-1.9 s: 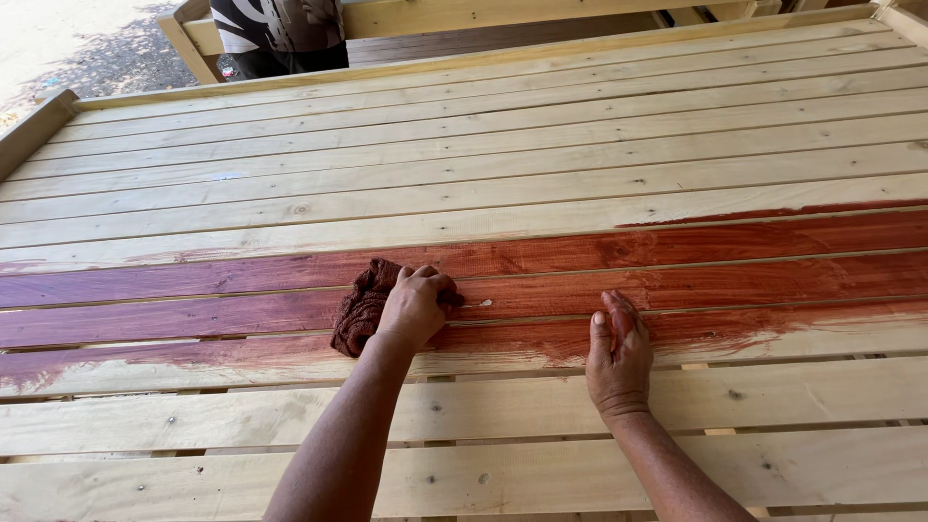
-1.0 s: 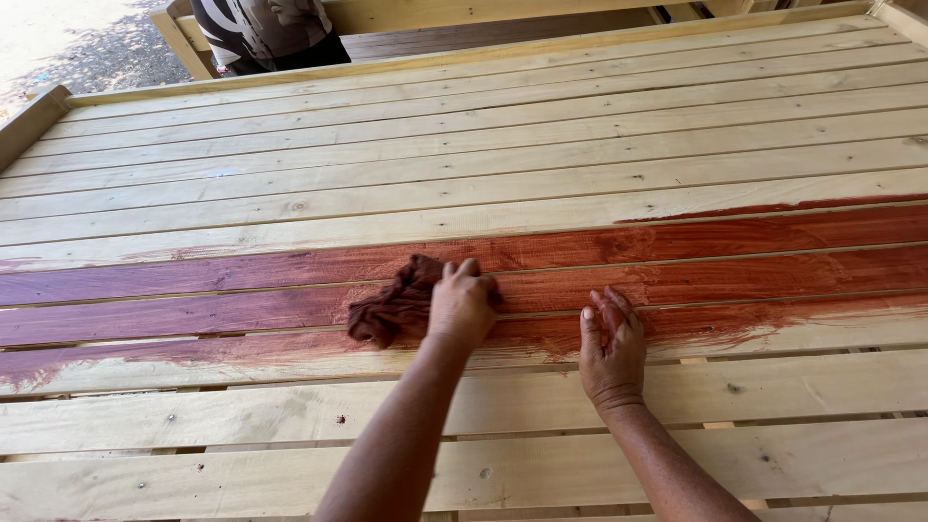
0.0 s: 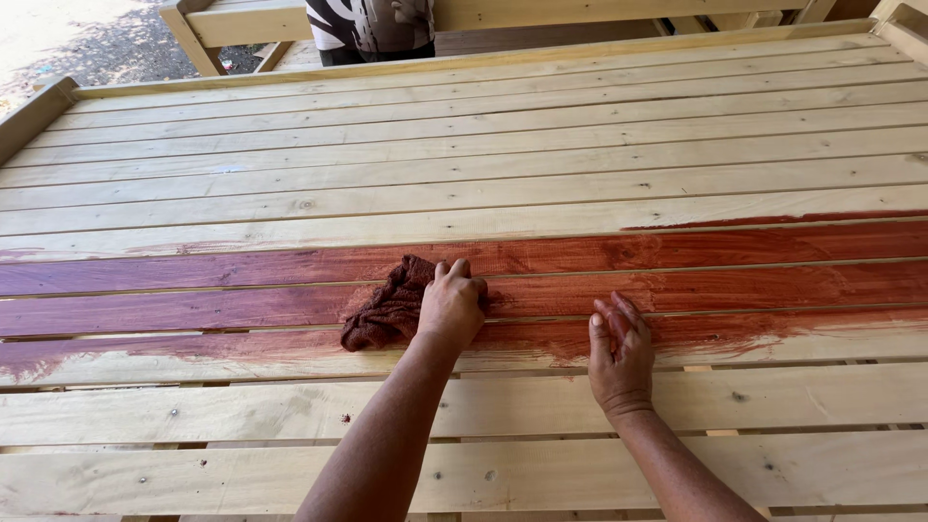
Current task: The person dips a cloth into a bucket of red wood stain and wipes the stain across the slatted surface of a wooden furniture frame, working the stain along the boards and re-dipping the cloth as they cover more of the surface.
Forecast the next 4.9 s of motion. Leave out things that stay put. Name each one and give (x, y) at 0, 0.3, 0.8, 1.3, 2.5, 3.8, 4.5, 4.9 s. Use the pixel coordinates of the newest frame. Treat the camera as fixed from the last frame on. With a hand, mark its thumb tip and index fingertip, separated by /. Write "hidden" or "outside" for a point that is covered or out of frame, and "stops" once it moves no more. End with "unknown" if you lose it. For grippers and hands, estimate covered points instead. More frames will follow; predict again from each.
red-stained cloth rag: (397, 304) (425, 302) (456, 261) (440, 296) (231, 289) (652, 246) (855, 232) outside
left hand: (476, 304)/(482, 295) (512, 307)/(517, 299) (456, 192)/(458, 189) (391, 235)/(373, 243) (237, 296)/(232, 264) (676, 264)/(672, 227) (893, 254)/(883, 215) outside
right hand: (596, 313)/(598, 303) (593, 312)/(595, 305) (593, 314)/(595, 307) (592, 313)/(593, 308) (603, 320)/(600, 315) outside outside outside

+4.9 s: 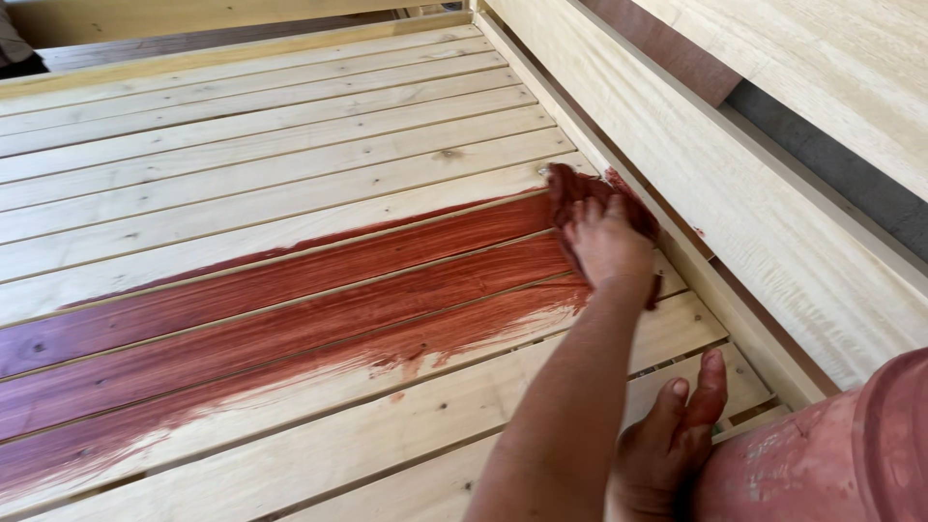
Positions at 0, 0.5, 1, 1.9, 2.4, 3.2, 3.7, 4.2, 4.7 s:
red-stained cloth rag: (597, 210) (631, 243) (641, 246) (399, 337) (593, 264) (642, 243) (676, 291) (358, 340) (138, 393)
left hand: (626, 230)/(609, 191) (650, 282)/(657, 259) (653, 283)/(666, 281) (372, 369)/(410, 350) (594, 315)/(616, 284) (635, 261)/(654, 251) (669, 330)/(691, 319) (348, 366)/(372, 340) (154, 409)/(160, 391)
right hand: (681, 384)/(712, 358) (685, 382)/(714, 358) (682, 377)/(707, 353) (690, 351)/(710, 333) (684, 370)/(697, 347) (673, 381)/(687, 353) (687, 380)/(704, 354) (687, 352)/(707, 339) (680, 339)/(697, 327)

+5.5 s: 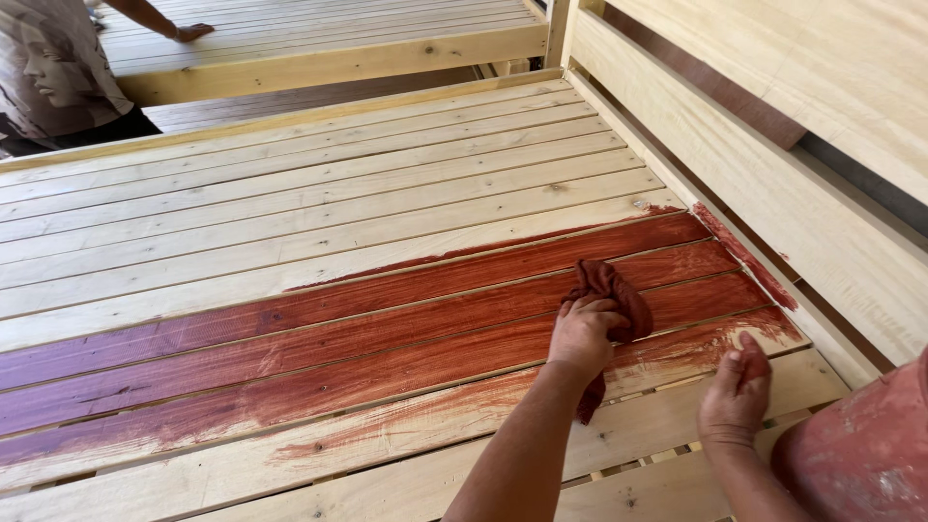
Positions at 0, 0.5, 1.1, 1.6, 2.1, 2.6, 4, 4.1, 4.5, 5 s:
red-stained cloth rag: (609, 304) (461, 337) (176, 394) (238, 375) (410, 342) (287, 378) (223, 394) (279, 380) (352, 365) (171, 414)
left hand: (602, 338)/(627, 323) (446, 364)/(471, 353) (165, 408)/(178, 391) (244, 396)/(250, 375) (432, 379)/(432, 365) (281, 411)/(290, 400) (217, 424)/(227, 418) (271, 411)/(284, 407) (347, 402)/(358, 397) (151, 449)/(166, 442)
right hand: (732, 350)/(742, 336) (535, 384)/(549, 351) (430, 388)/(448, 355) (407, 392)/(424, 358) (428, 383)/(444, 353) (310, 417)/(339, 391) (271, 419)/(306, 386) (299, 408)/(333, 377) (329, 401)/(365, 371) (153, 432)/(201, 399)

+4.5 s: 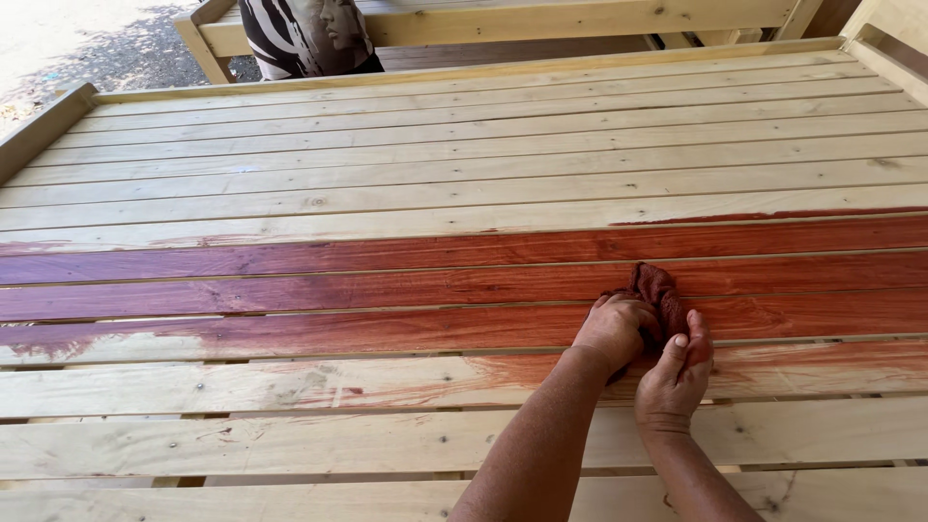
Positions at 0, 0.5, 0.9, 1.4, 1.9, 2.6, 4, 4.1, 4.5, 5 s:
red-stained cloth rag: (652, 306) (482, 320) (283, 329) (71, 353) (263, 329) (311, 310) (281, 310) (311, 315) (281, 312) (59, 329)
left hand: (645, 340)/(656, 338) (460, 348)/(478, 344) (269, 357)/(278, 350) (57, 360)/(80, 345) (258, 348)/(264, 348) (277, 292)/(284, 286) (296, 332)/(278, 284) (326, 350)/(318, 293) (271, 351)/(281, 310) (54, 351)/(48, 330)
right hand: (683, 332)/(694, 312) (513, 329)/(534, 309) (373, 319)/(394, 296) (353, 323)/(372, 301) (383, 321)/(400, 303) (374, 329)/(397, 307) (365, 328)/(383, 307) (368, 328)/(387, 308) (328, 332)/(347, 308) (156, 337)/(174, 307)

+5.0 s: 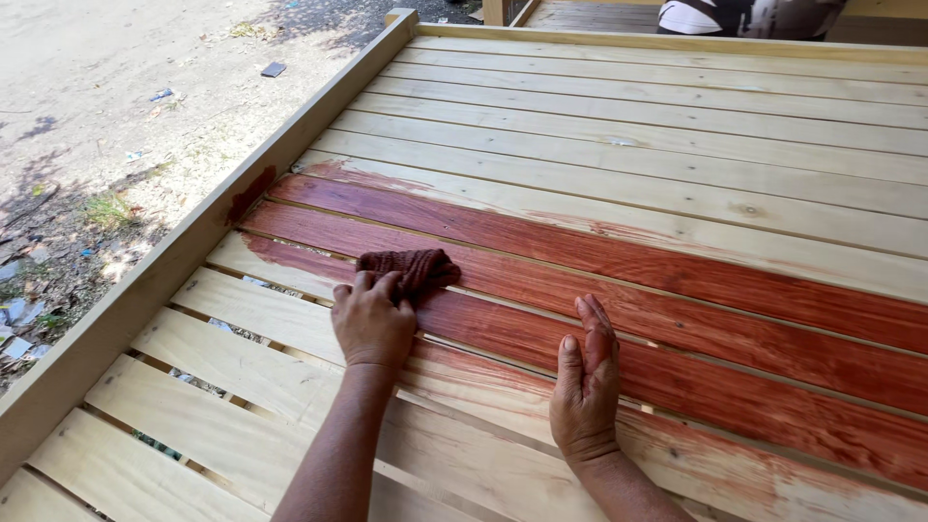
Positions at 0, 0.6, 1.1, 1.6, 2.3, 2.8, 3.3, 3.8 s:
red-stained cloth rag: (406, 276) (248, 239) (270, 249) (240, 256) (306, 271) (256, 236) (321, 253) (463, 282)
left hand: (401, 299)/(394, 273) (227, 260)/(225, 239) (258, 268)/(264, 251) (226, 262)/(226, 251) (295, 291)/(296, 266) (231, 256)/(232, 235) (322, 272)/(321, 254) (465, 310)/(460, 284)
right hand: (569, 337)/(578, 301) (557, 342)/(564, 309) (558, 340)/(560, 311) (561, 339)/(565, 317) (550, 335)/(551, 315) (575, 343)/(571, 327) (574, 332)/(564, 307) (690, 362)/(681, 331)

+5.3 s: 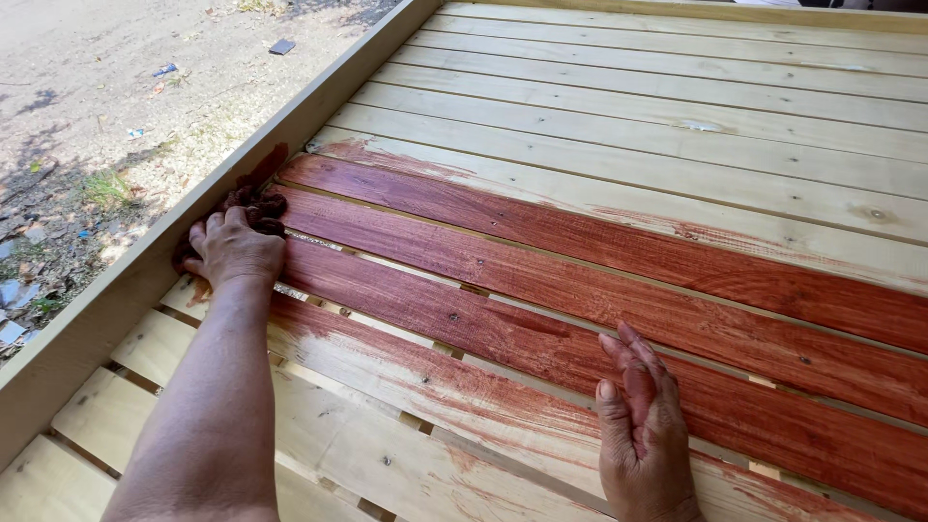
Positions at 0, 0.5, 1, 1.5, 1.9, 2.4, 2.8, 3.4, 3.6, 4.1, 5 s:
red-stained cloth rag: (239, 220) (296, 235) (455, 282) (657, 332) outside outside outside outside outside outside hidden
left hand: (263, 244)/(238, 207) (339, 262)/(321, 239) (513, 309)/(484, 294) (729, 371)/(682, 345) outside outside outside outside outside unknown
right hand: (607, 380)/(613, 336) (671, 377)/(662, 333) (892, 393)/(872, 343) outside outside outside unknown

